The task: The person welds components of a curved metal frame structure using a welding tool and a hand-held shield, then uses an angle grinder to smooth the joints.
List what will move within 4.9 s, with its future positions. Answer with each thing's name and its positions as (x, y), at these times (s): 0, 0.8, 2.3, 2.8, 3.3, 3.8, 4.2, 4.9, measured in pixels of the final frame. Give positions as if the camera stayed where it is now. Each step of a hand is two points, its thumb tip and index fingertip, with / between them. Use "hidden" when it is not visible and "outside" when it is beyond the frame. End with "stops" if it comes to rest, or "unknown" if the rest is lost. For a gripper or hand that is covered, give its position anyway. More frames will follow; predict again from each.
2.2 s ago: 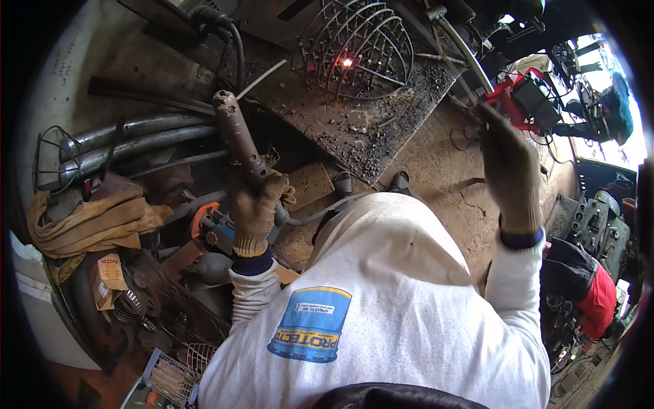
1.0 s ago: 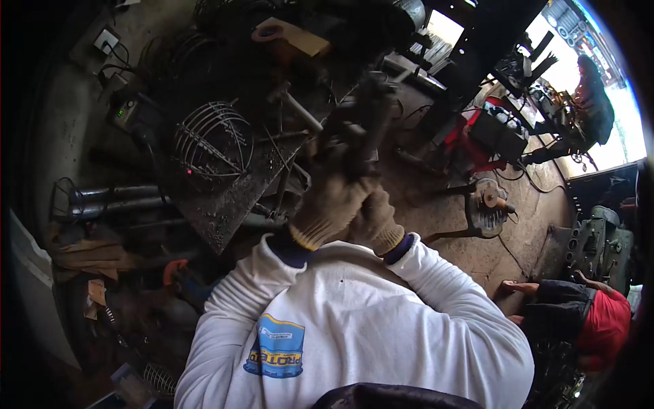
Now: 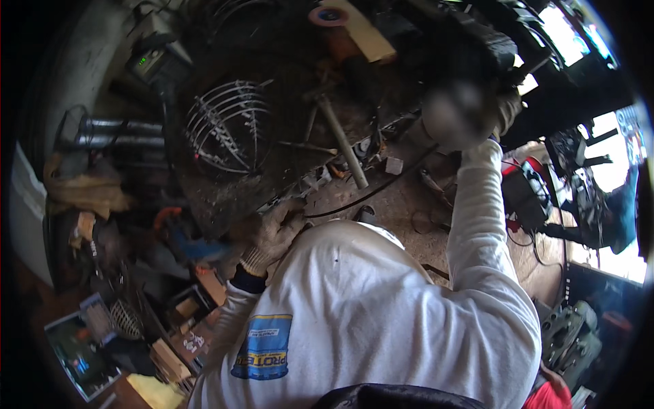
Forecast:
welding electrode holder: (513, 80) hidden (502, 91) stops
orange angle grinder: (347, 56) (347, 56) (342, 43) (341, 45) (347, 41) (229, 169) (178, 278) (208, 302)
pink flap disc with blue center: (328, 16) (328, 16) (328, 14) (327, 15) (345, 8) (203, 79) (158, 228) (191, 248)
grinder lock nut: hidden hidden hidden (329, 15) (275, 59) (211, 137) (167, 219) hidden
left hand: (300, 218)/(303, 205) (305, 199)/(300, 188) (353, 163)/(339, 147) (352, 169)/(337, 150) (305, 204)/(294, 189) (248, 160)/(197, 99) (182, 252)/(155, 231) (209, 279)/(187, 265)
right hand: (497, 76)/(505, 87) (403, 113)/(416, 104) (333, 70)/(359, 60) (333, 70)/(363, 57) (359, 72)/(368, 58) (266, 218)/(264, 145) (206, 261)/(209, 218) (198, 260)/(202, 246)

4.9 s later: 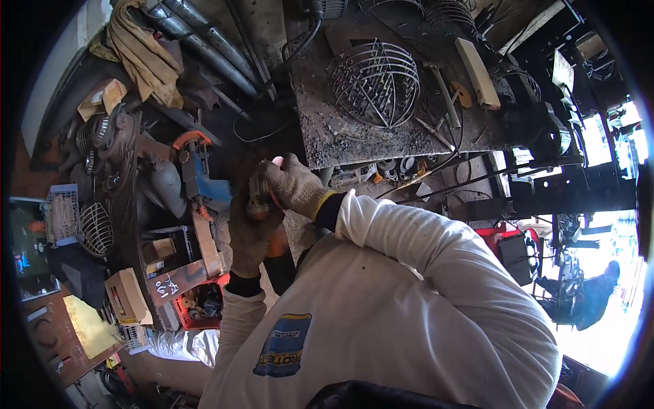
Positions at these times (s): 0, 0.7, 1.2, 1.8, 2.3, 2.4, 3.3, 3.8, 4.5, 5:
orange angle grinder: (272, 233) (266, 255) (270, 249) (279, 244) (292, 246) (293, 243) (330, 226) (363, 230) (357, 221) (313, 235)
pink flap disc with blue center: (276, 164) (242, 211) (265, 197) (284, 193) (305, 199) (308, 196) (446, 59) (448, 65) stops
tan cutting disc: (462, 94) (462, 94) (462, 94) (462, 94) (462, 94) (462, 94) (454, 95) (450, 96) (474, 76) (336, 180)
left hand: (279, 208)/(253, 181) (256, 231)/(248, 210) (273, 223)/(263, 182) (287, 225)/(281, 181) (303, 225)/(305, 189) (304, 223)/(305, 190) (326, 189)/(332, 183) (366, 217)/(345, 182) (365, 204)/(343, 170) (322, 200)/(313, 170)
right hand: (263, 184)/(269, 173) (252, 226)/(235, 188) (278, 209)/(269, 187) (294, 222)/(279, 206) (322, 190)/(317, 170) (347, 165)/(344, 155) (453, 71)/(451, 60) (457, 105)/(449, 85) (486, 68)/(481, 64) (357, 170)/(358, 181)

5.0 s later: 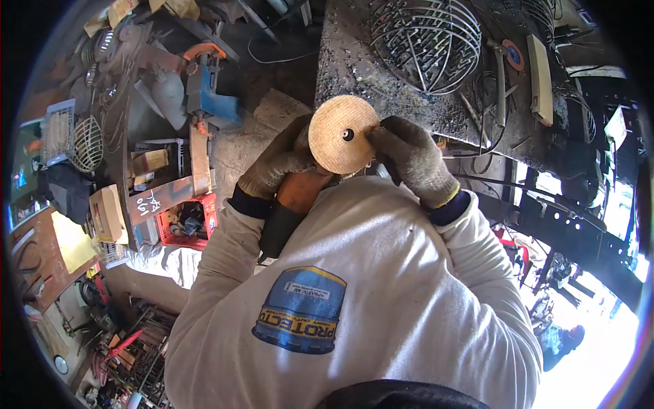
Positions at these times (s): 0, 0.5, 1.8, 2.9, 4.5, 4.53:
orange angle grinder: (299, 191) (283, 186) (282, 179) (288, 182) (294, 182) (293, 182)
tan cutting disc: (344, 134) (316, 132) (307, 132) (319, 139) (329, 123) (329, 121)
left hand: (319, 155)/(321, 113) (306, 164)/(309, 121) (296, 159)/(315, 122) (308, 166)/(322, 124) (319, 162)/(311, 108) (317, 162)/(308, 107)
right hand: (372, 133)/(369, 144) (339, 137)/(346, 140) (329, 150)/(315, 130) (333, 153)/(339, 131) (311, 152)/(327, 84) (310, 148)/(330, 84)

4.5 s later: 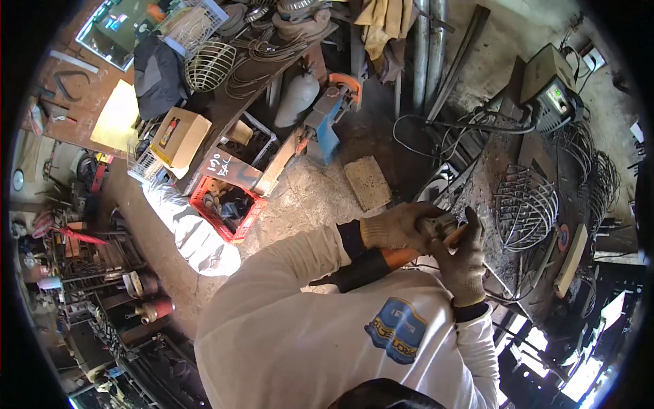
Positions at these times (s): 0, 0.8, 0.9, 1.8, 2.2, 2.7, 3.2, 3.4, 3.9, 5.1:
orange angle grinder: (399, 256) (388, 252) (384, 250) (526, 198) (519, 255) (519, 300) (501, 279) (494, 274) (493, 263) (461, 254)
tan cutting disc: (457, 234) (448, 217) (458, 212) (562, 141) (559, 205) (552, 278) (529, 250) (521, 243) (512, 232) (468, 218)
left hand: (430, 254)/(439, 211) (419, 241)/(420, 204) (417, 240)/(419, 202) (521, 195)/(528, 171) (490, 291)/(506, 255) (476, 315)/(497, 297) (445, 309)/(464, 292) (437, 307)/(465, 288) (434, 298)/(448, 300) (433, 273)/(426, 301)
right hand: (432, 242)/(467, 209) (427, 222)/(449, 195) (423, 221)/(447, 193) (455, 253)/(498, 224) (471, 307)/(510, 288) (506, 302)/(520, 290) (493, 272)/(503, 275) (490, 265)/(497, 271) (490, 252)/(494, 258) (446, 239)/(469, 246)

